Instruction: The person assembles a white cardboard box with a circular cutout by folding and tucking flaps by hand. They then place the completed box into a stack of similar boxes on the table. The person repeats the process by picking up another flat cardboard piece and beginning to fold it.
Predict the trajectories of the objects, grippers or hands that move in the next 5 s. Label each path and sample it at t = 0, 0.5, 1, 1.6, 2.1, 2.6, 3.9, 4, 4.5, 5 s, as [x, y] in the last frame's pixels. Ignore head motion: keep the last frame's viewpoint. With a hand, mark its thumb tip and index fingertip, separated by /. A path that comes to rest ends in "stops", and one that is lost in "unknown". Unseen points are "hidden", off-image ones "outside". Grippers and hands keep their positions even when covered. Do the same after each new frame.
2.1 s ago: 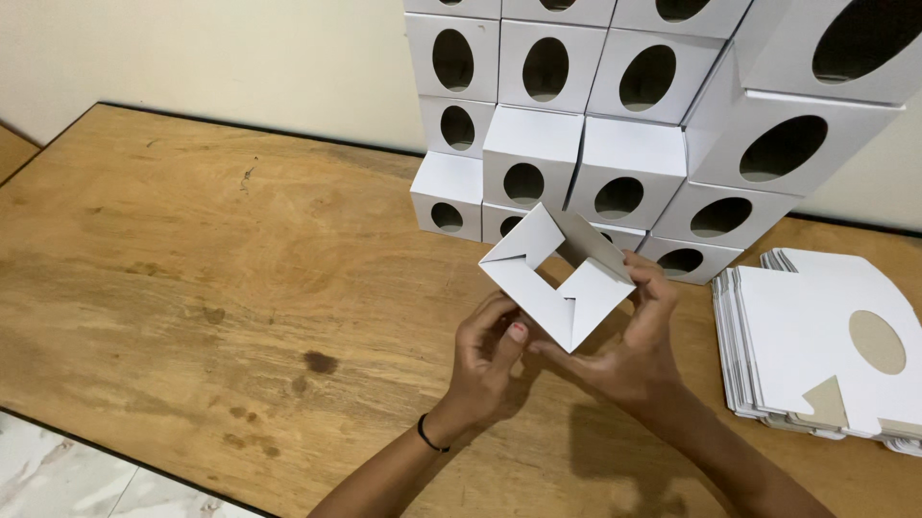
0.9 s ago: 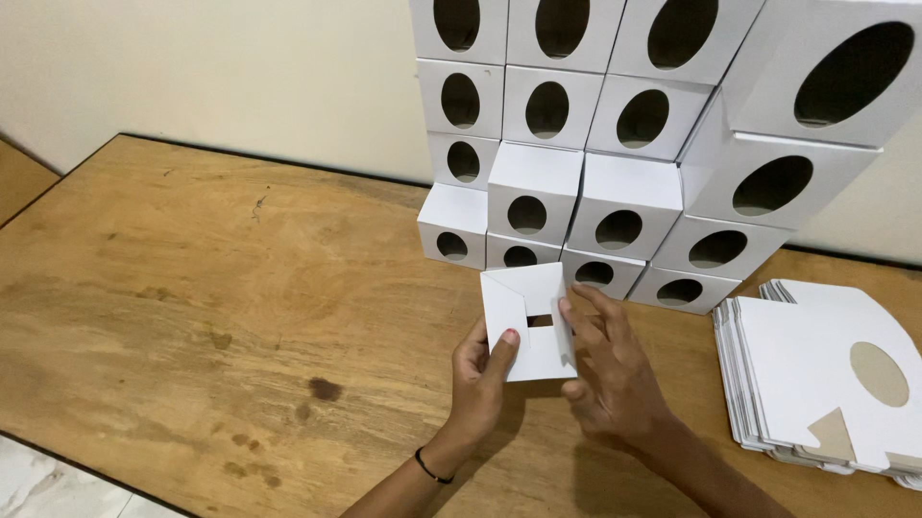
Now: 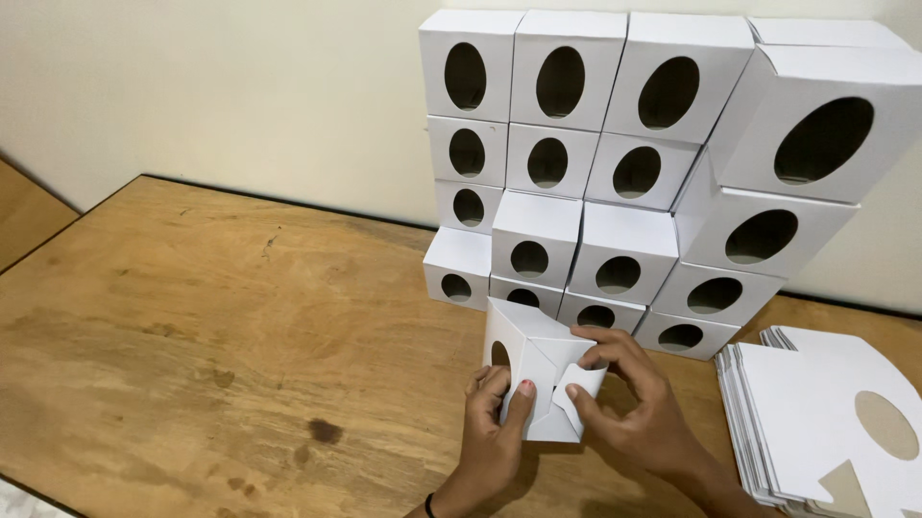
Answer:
white cardboard box with oval cutout: [540, 371] [540, 378] [548, 374] [549, 377] [547, 372] [516, 369] [504, 378] [502, 380] [504, 356] [502, 358]
left hand: [528, 382]/[520, 412] [520, 377]/[526, 397] [512, 383]/[530, 391] [525, 393]/[549, 371] [562, 414]/[564, 391] [555, 413]/[534, 379] [552, 412]/[521, 396] [554, 415]/[523, 387] [546, 390]/[520, 364] [542, 393]/[509, 377]
right hand: [572, 393]/[578, 371] [560, 409]/[555, 379] [590, 380]/[579, 324] [565, 396]/[563, 341] [597, 377]/[588, 317] [573, 381]/[561, 345] [565, 392]/[537, 381] [561, 392]/[537, 381] [554, 389]/[546, 406] [552, 392]/[541, 405]

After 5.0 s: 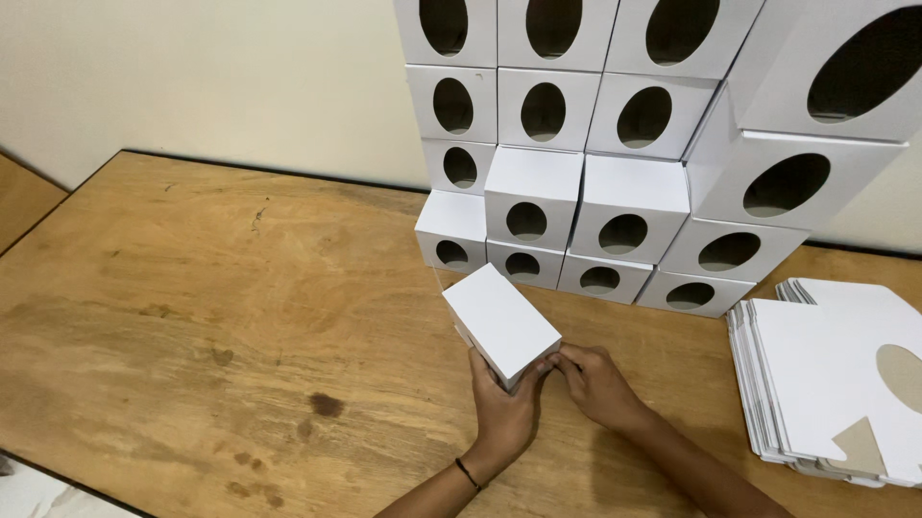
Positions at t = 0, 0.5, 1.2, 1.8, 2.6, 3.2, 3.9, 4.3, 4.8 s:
left hand: [543, 360]/[508, 345] [539, 364]/[493, 355] [543, 359]/[528, 337] [541, 360]/[524, 338] [539, 357]/[515, 332] [540, 356]/[517, 333] [540, 359]/[517, 335] stops
right hand: [553, 357]/[543, 370] [546, 368]/[529, 353] [549, 365]/[533, 360] [551, 367]/[533, 359] [551, 364]/[544, 362] [551, 367]/[543, 361] [555, 366]/[557, 368] [552, 360]/[543, 352] [554, 360]/[539, 352]

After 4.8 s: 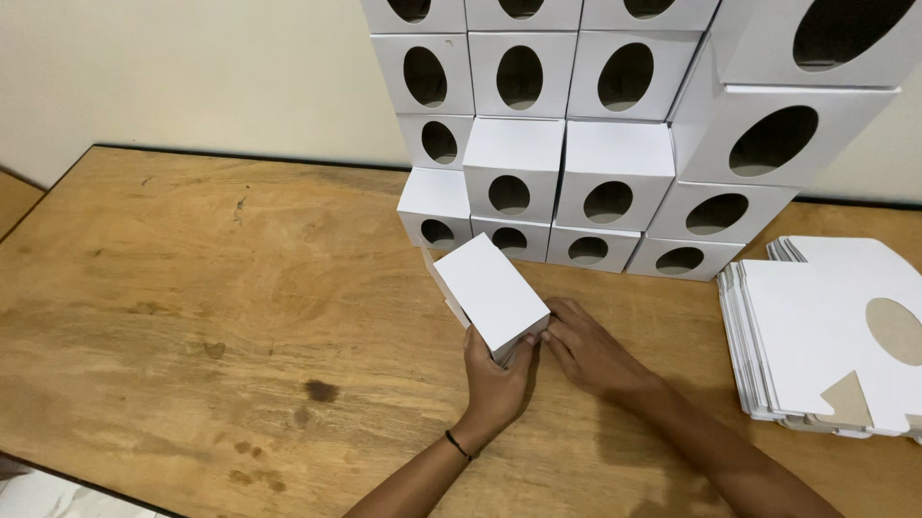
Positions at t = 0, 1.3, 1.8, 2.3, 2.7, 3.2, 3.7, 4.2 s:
white cardboard box with oval cutout: [490, 296] [489, 299] [527, 315] [552, 307] [536, 306] [530, 303] [529, 293] [534, 307]
left hand: [529, 335]/[509, 317] [518, 347]/[495, 315] [558, 397]/[528, 333] [553, 400]/[513, 332] [540, 380]/[466, 269] [536, 365]/[483, 268] [535, 359]/[475, 265] [536, 363]/[485, 271]
right hand: [543, 335]/[529, 327] [543, 331]/[543, 338] [601, 345]/[540, 294] [578, 352]/[560, 309] [565, 359]/[577, 270] [560, 348]/[596, 345] [547, 350]/[554, 323] [547, 374]/[563, 353]

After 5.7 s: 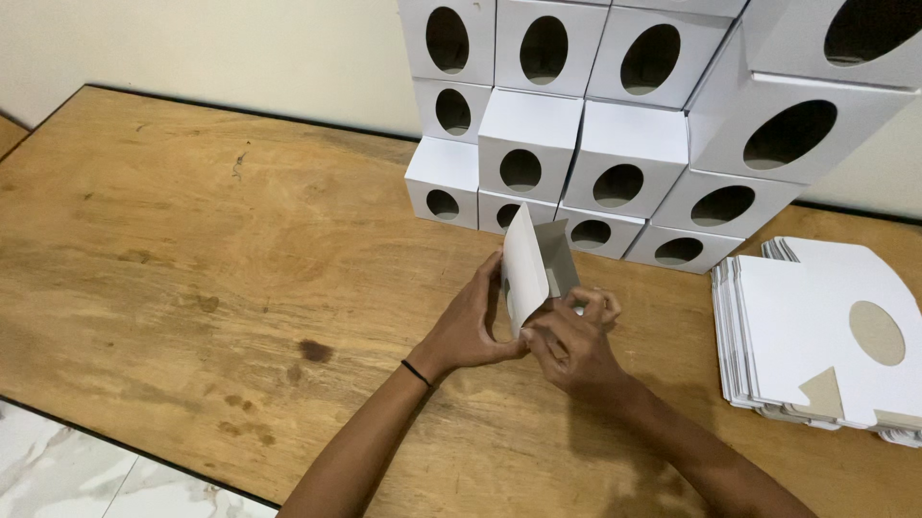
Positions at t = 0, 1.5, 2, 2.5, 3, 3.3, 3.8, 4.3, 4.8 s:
left hand: [534, 346]/[507, 248] [499, 320]/[513, 302] [489, 315]/[506, 304] [479, 313]/[504, 299] [493, 309]/[509, 312] [497, 312]/[512, 313] [510, 318]/[519, 316] [519, 325]/[526, 326] [530, 326]/[543, 318]
right hand: [525, 333]/[529, 333] [525, 332]/[564, 245] [524, 331]/[569, 244] [522, 331]/[570, 246] [521, 330]/[568, 245] stops

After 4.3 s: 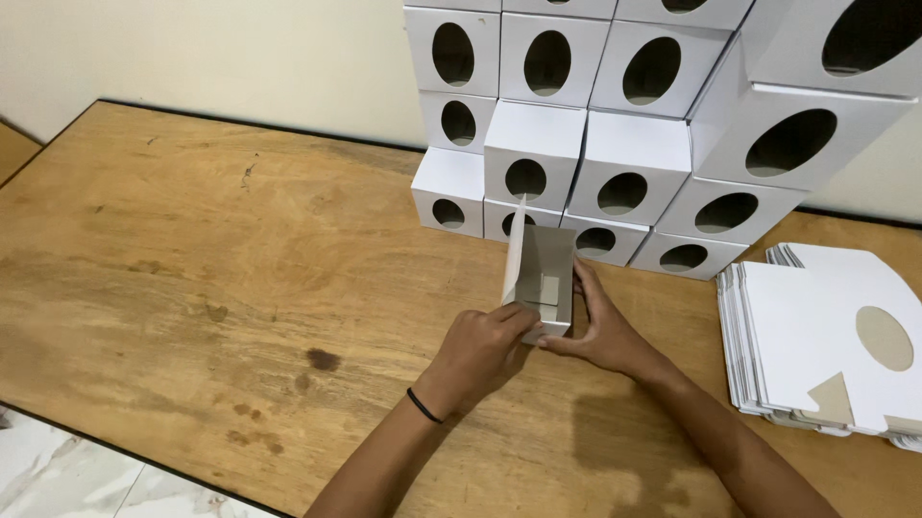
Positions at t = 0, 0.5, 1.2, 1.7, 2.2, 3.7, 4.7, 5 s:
white cardboard box with oval cutout: [540, 281] [542, 280] [539, 281] [536, 281] [533, 281] [526, 271] [489, 265] [539, 279]
left hand: [524, 333]/[532, 333] [535, 334]/[548, 325] [545, 328]/[563, 333] [550, 329]/[561, 330] [552, 334]/[562, 336] [529, 316]/[516, 325] [517, 303]/[517, 290] [531, 322]/[535, 316]
right hand: [538, 351]/[568, 248] [539, 344]/[567, 249] [543, 342]/[567, 251] [536, 342]/[561, 254] [537, 345]/[564, 258] [532, 337]/[572, 256] [546, 328]/[561, 286] [562, 324]/[581, 304]

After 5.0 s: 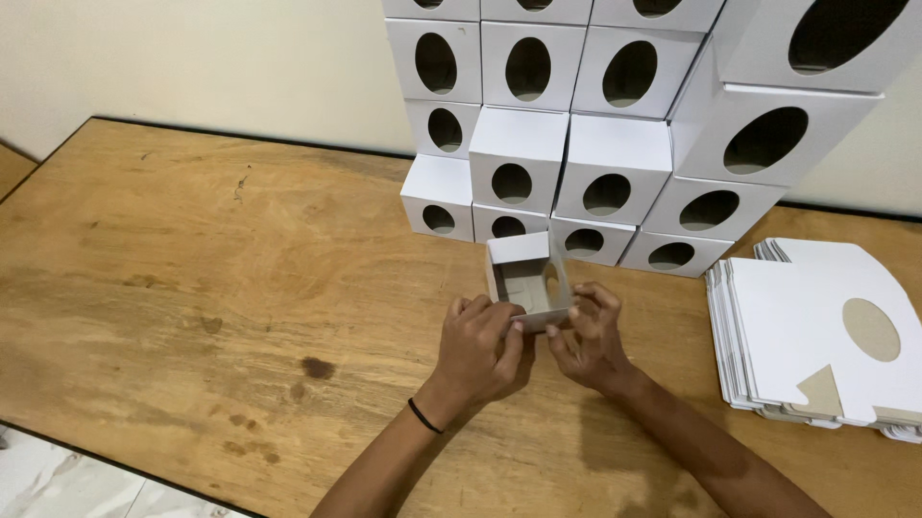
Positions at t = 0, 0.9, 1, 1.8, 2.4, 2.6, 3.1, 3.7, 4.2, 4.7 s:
left hand: [520, 325]/[524, 319] [516, 314]/[521, 279] [517, 318]/[520, 287] [518, 325]/[527, 327] [541, 337]/[539, 343] [534, 336]/[543, 341] [533, 333]/[531, 341] [532, 333]/[520, 345] [528, 327]/[510, 337] [524, 328]/[503, 330]
right hand: [552, 326]/[569, 305] [548, 326]/[566, 282] [547, 326]/[564, 283] [525, 348]/[564, 257] [518, 349]/[547, 262] [521, 354]/[553, 267] [529, 350]/[549, 268] [523, 354]/[557, 261] [528, 356]/[553, 262] [531, 353]/[554, 262]

